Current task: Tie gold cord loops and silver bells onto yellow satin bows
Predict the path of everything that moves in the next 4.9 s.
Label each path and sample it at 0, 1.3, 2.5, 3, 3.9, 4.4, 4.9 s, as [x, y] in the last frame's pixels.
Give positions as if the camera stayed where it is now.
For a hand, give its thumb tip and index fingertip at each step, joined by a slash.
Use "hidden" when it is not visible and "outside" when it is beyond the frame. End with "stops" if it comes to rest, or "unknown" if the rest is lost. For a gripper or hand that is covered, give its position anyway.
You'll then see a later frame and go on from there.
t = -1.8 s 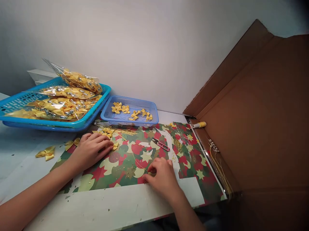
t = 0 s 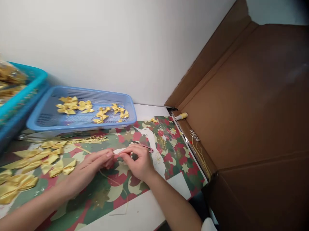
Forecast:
gold cord: [116, 180] [112, 185] [112, 182] [108, 182] [108, 183] [106, 181] [106, 180]
right hand: [120, 154]/[118, 159] [115, 164]/[121, 163] [118, 159]/[121, 165] [122, 157]/[124, 163] [121, 160]/[119, 167] [118, 163]/[118, 168] [118, 165]/[120, 168]

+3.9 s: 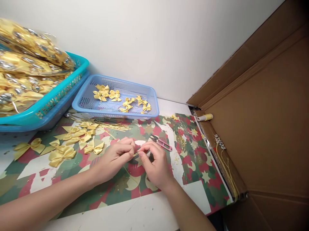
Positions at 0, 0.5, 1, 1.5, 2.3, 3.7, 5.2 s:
gold cord: [127, 171] [126, 168] [126, 167] [127, 167] [126, 165] stops
left hand: [134, 149]/[124, 162] [130, 151]/[121, 158] [131, 149]/[124, 157] [133, 151]/[124, 158] [133, 145]/[122, 156] [134, 138]/[122, 151] [132, 134]/[121, 149]
right hand: [141, 152]/[139, 157] [138, 154]/[138, 158] [138, 156]/[140, 159] [138, 154]/[139, 159] [145, 152]/[145, 148] [142, 157]/[140, 166] [143, 154]/[138, 162]

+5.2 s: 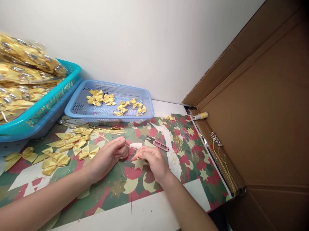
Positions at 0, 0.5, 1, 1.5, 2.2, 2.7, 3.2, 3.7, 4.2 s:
gold cord: [121, 167] [122, 166] [122, 167] [121, 166] [122, 163] [122, 164] [122, 164] [124, 165] [127, 172]
left hand: [127, 137]/[116, 152] [133, 147]/[124, 152] [137, 150]/[126, 150] [136, 148]/[123, 151] [131, 141]/[116, 145] [134, 144]/[119, 148] [132, 141]/[115, 146] [131, 143]/[118, 151] [137, 154]/[129, 162]
right hand: [139, 156]/[134, 164] [138, 157]/[133, 163] [138, 157]/[136, 162] [133, 161]/[133, 164] [132, 161]/[128, 163] [132, 158]/[130, 162] [135, 159]/[133, 165] [140, 158]/[138, 163] [140, 158]/[138, 162]

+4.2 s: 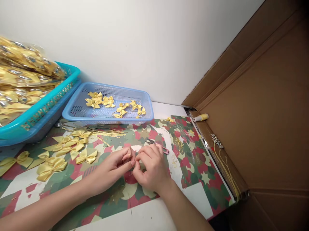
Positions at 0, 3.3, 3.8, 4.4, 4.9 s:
gold cord: [126, 177] hidden [140, 193] [161, 167] [160, 167]
yellow satin bow: [87, 157] [87, 157] [87, 157] [93, 165] [112, 166]
right hand: [139, 162]/[137, 165] [98, 195]/[107, 202] [178, 132]/[173, 138] [131, 155]/[131, 161] [114, 178]/[125, 173]

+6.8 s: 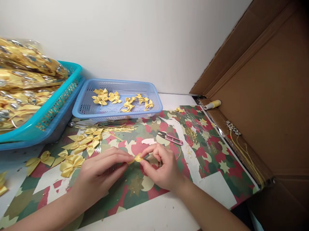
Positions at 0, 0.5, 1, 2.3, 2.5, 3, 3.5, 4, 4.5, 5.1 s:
gold cord: [178, 155] [177, 157] [177, 157] [177, 156] [177, 155] [177, 154] [177, 154] [177, 154] [154, 165] [149, 162]
yellow satin bow: [136, 159] [136, 159] [136, 161] [135, 163] [134, 161] [130, 166] [132, 161] [126, 161] [129, 155] [130, 155]
left hand: [125, 162]/[132, 164] [128, 168]/[130, 173] [132, 166]/[130, 172] [131, 163]/[135, 157] [137, 163]/[138, 160] [134, 162]/[136, 167] [129, 161]/[135, 163] [130, 158]/[130, 165] [132, 156]/[132, 156] [128, 156]/[134, 154]
right hand: [144, 160]/[162, 164] [147, 161]/[154, 170] [146, 164]/[148, 170] [149, 159]/[152, 173] [147, 159]/[152, 174] [140, 166]/[158, 163] [149, 169]/[153, 170] [143, 163]/[152, 174] [153, 151]/[155, 163] [144, 152]/[143, 148]

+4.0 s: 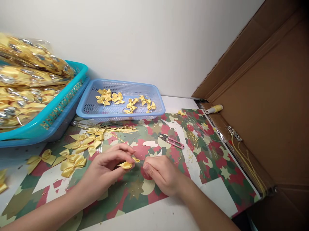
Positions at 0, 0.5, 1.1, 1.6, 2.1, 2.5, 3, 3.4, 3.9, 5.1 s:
gold cord: [179, 158] [156, 168] [150, 165] [179, 158] stops
yellow satin bow: [129, 163] [132, 158] [132, 157] [133, 161] [135, 158] [136, 163] [136, 165] [136, 166] [135, 169] [136, 173]
left hand: [132, 160]/[131, 167] [134, 159]/[133, 158] [130, 158]/[135, 156] [128, 162]/[137, 169] [135, 162]/[127, 163] [138, 168]/[135, 158] [136, 169]/[135, 158] [135, 169]/[135, 158] [134, 170]/[136, 161] [132, 176]/[134, 164]
right hand: [144, 166]/[153, 178] [155, 154]/[157, 167] [146, 154]/[145, 151] [135, 173]/[140, 168] [135, 170]/[134, 172] [140, 167]/[137, 173] [140, 166]/[136, 174] [141, 167]/[136, 173] [140, 168]/[137, 176] [133, 173]/[135, 180]

